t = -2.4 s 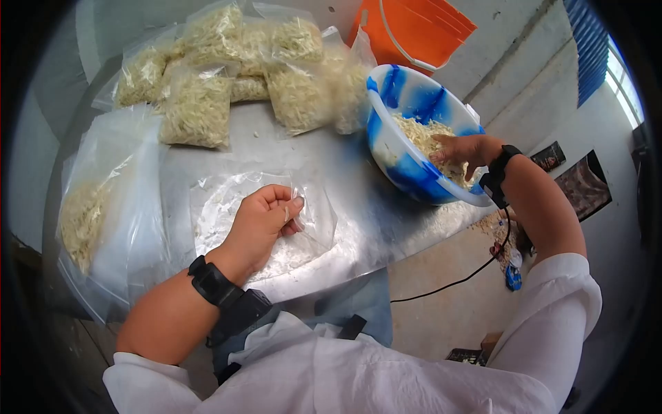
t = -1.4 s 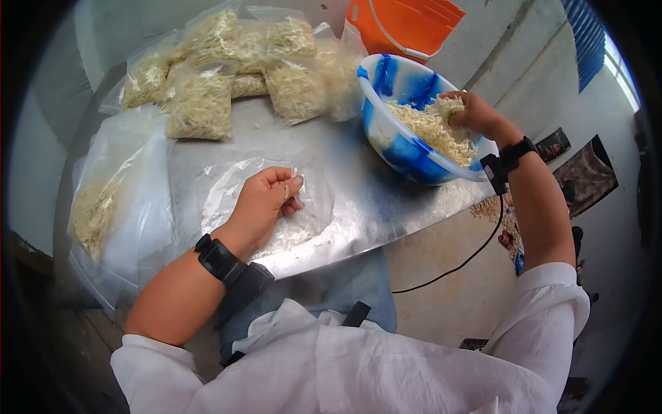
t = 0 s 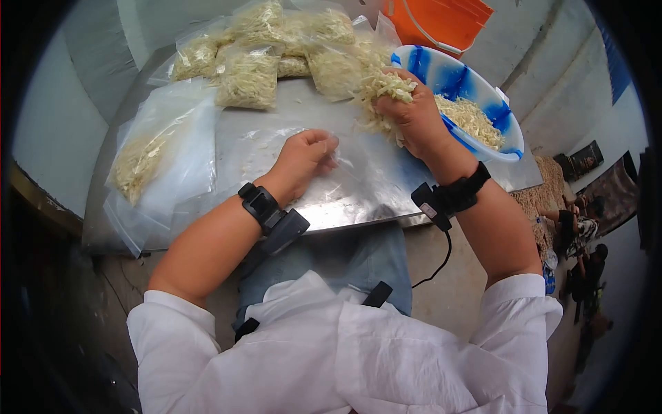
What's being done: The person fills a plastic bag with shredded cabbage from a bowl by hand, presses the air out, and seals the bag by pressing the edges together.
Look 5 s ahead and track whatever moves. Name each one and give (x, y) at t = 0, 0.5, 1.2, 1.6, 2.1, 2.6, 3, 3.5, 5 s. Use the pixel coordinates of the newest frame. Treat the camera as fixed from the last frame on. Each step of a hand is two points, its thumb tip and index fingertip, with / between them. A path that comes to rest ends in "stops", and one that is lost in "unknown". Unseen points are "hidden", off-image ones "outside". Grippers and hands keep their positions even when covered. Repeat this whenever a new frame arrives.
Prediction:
clear plastic bag: (300, 166) (287, 165) (283, 153) (282, 140) (285, 142) (288, 146) (278, 113) (301, 146) (307, 125)
handful of shredded cabbage: (385, 95) (347, 128) (331, 154) (339, 154) (338, 135) (326, 128) hidden hidden (270, 126)
left hand: (336, 139)/(334, 141) (327, 137)/(326, 139) (315, 133)/(315, 133) (334, 146)/(329, 143) (334, 169)/(328, 165) (348, 177)/(343, 177) (342, 118)/(334, 130) (320, 119)/(318, 120) (316, 130)/(318, 128)
right hand: (377, 100)/(375, 77) (339, 142)/(340, 120) (327, 170)/(313, 145) (333, 169)/(332, 155) (327, 146)/(321, 136) (318, 136)/(312, 125) (305, 137)/(297, 136) (327, 130)/(320, 124) (473, 115)/(470, 103)

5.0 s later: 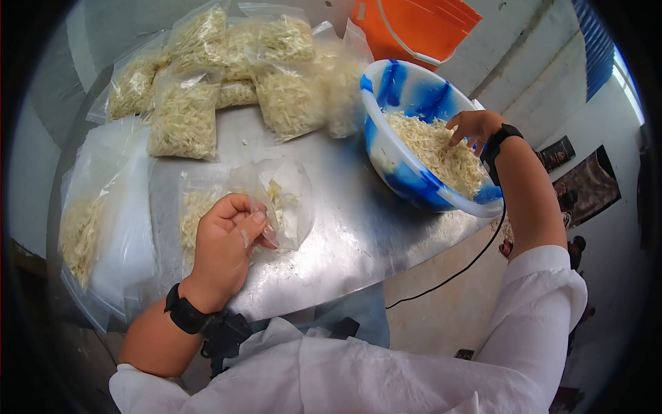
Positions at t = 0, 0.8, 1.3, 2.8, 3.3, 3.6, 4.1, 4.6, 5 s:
clear plastic bag: (246, 207) (244, 207) (245, 218) (237, 237) (276, 229) (284, 228) (286, 233) (275, 239) (274, 248)
handful of shredded cabbage: (199, 215) (198, 222) (195, 231) (190, 240) (215, 252) (279, 266) (282, 264) (279, 262) (275, 269)
handful of shredded cabbage: hidden hidden hidden hidden (469, 143) (478, 132) (396, 136) (322, 177) (314, 195)
left hand: (258, 214)/(261, 210) (269, 215)/(270, 213) (268, 217)/(270, 215) (274, 215)/(277, 212) (300, 198)/(301, 201) (304, 178)/(305, 182) (299, 190)/(299, 192) (287, 186)/(289, 188) (289, 196)/(289, 197)
right hand: (455, 147)/(451, 128) (384, 138)/(373, 124) (449, 187)/(435, 167) (453, 186)/(450, 170) (469, 159)/(464, 141) (473, 144)/(469, 127) (381, 148)/(378, 110) (311, 200)/(309, 173) (302, 220)/(294, 194)

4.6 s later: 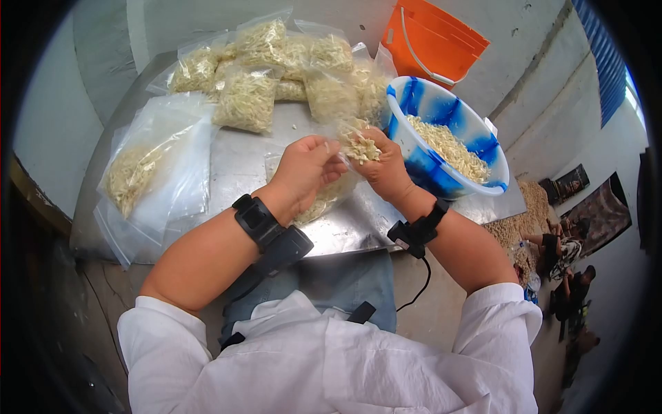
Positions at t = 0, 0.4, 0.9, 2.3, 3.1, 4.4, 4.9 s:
clear plastic bag: (321, 181) (320, 187) (312, 189) (296, 177) (300, 178) (298, 181) (303, 178)
handful of shredded cabbage: (359, 143) (351, 156) (334, 158) hidden hidden hidden hidden
left hand: (336, 142)/(336, 146) (337, 148)/(336, 151) (328, 145)/(327, 148) (286, 140)/(291, 141) (287, 143)/(290, 145) stops
right hand: (350, 158)/(350, 140) (342, 173)/(337, 155) (335, 170)/(322, 156) (292, 142)/(288, 132) (323, 141)/(314, 134) (301, 156)/(297, 144) (332, 141)/(321, 140)

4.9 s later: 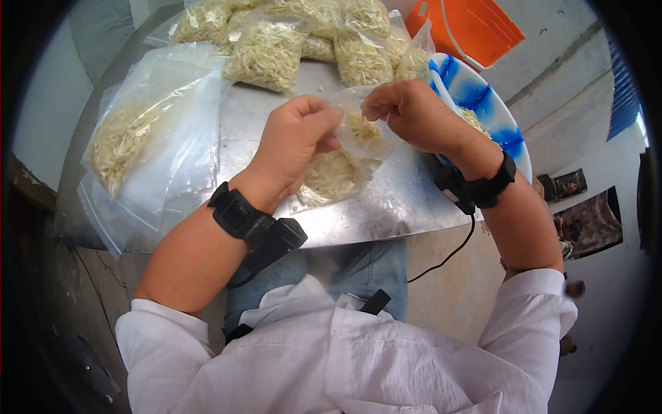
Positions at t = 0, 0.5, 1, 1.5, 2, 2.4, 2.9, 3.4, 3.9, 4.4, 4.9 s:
clear plastic bag: (346, 153) (348, 155) (352, 156) (353, 153) (363, 145) (368, 135) (366, 127) (366, 133) (364, 140) (363, 145) (380, 151)
handful of shredded cabbage: hidden hidden hidden hidden hidden hidden hidden hidden hidden (465, 116) (498, 126)
left hand: (338, 111)/(337, 113) (338, 109)/(339, 110) (337, 114)/(340, 112) (341, 113)/(341, 111) (339, 117)/(341, 116) (338, 118)/(340, 116) (338, 122)/(337, 120) (341, 122)/(341, 121) (343, 122)/(343, 123) (343, 123)/(343, 122) (365, 112)/(365, 110)
right hand: (384, 113)/(370, 110) (378, 124)/(364, 119) (376, 123)/(369, 114) (382, 127)/(377, 113) (482, 83)/(476, 77) (482, 114)/(486, 113) (449, 96)/(455, 101) (439, 108)/(431, 102) (439, 134)/(427, 117) (469, 137)/(460, 118) (500, 143)/(495, 124)

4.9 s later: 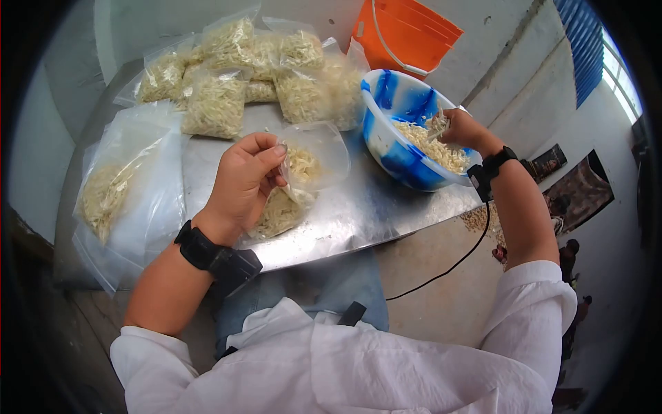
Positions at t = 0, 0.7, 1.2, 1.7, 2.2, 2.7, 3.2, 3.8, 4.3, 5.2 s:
clear plastic bag: (298, 178) (295, 195) (297, 190) (285, 198) (296, 159) (285, 160) (285, 157) (295, 152) (303, 150) (302, 153)
handful of shredded cabbage: (438, 126) (436, 104) (327, 141) (303, 165) hidden hidden hidden hidden hidden hidden
left hand: (279, 149)/(281, 147) (290, 135)/(288, 139) (287, 133)/(287, 137) (288, 136)/(287, 138) (273, 87)/(271, 93) (250, 96)/(250, 103) (247, 95)/(249, 101) (247, 125)/(251, 122) (250, 141)/(258, 140) (258, 136)/(261, 138)
right hand: (443, 142)/(436, 125) (434, 114)/(426, 90) (320, 167)/(304, 141) (296, 175)/(295, 162) (325, 129)/(307, 121) (295, 125)/(277, 117) (281, 109)/(277, 107) (419, 85)/(416, 84) (420, 131)/(439, 133) (404, 159)/(393, 151)

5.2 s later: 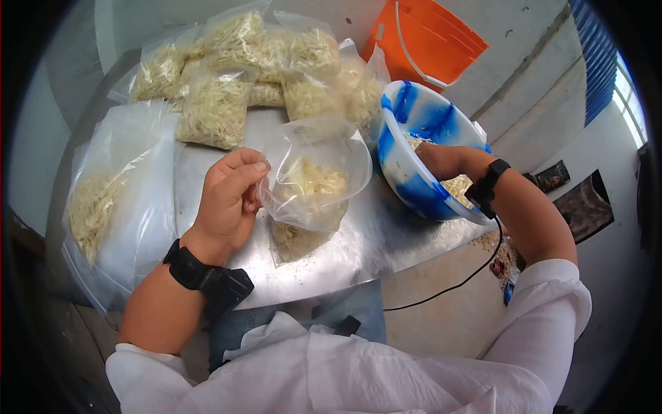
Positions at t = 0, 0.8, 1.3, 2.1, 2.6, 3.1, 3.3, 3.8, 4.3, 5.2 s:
clear plastic bag: (312, 188) (308, 193) (334, 199) (345, 215) (346, 213) (333, 219) (330, 227) (331, 231) (311, 206) (268, 160)
handful of shredded cabbage: hidden hidden (453, 140) (477, 145) (481, 108) (389, 162) (371, 189) (341, 167) hidden hidden
left hand: (260, 165)/(264, 166) (262, 163)/(265, 160) (296, 128)/(297, 130) (339, 142)/(335, 147) (354, 137)/(350, 141) (347, 135)/(345, 138) (345, 136)/(344, 136) (344, 148)/(342, 149) (269, 127)/(268, 129) (232, 83)/(230, 84)
right hand: (420, 185)/(407, 173) (427, 192)/(413, 171) (462, 163)/(453, 138) (479, 156)/(474, 133) (484, 117)/(482, 84) (369, 178)/(377, 148) (357, 201)/(354, 173) (347, 174)/(317, 155) (322, 143)/(312, 135) (370, 178)/(365, 175)

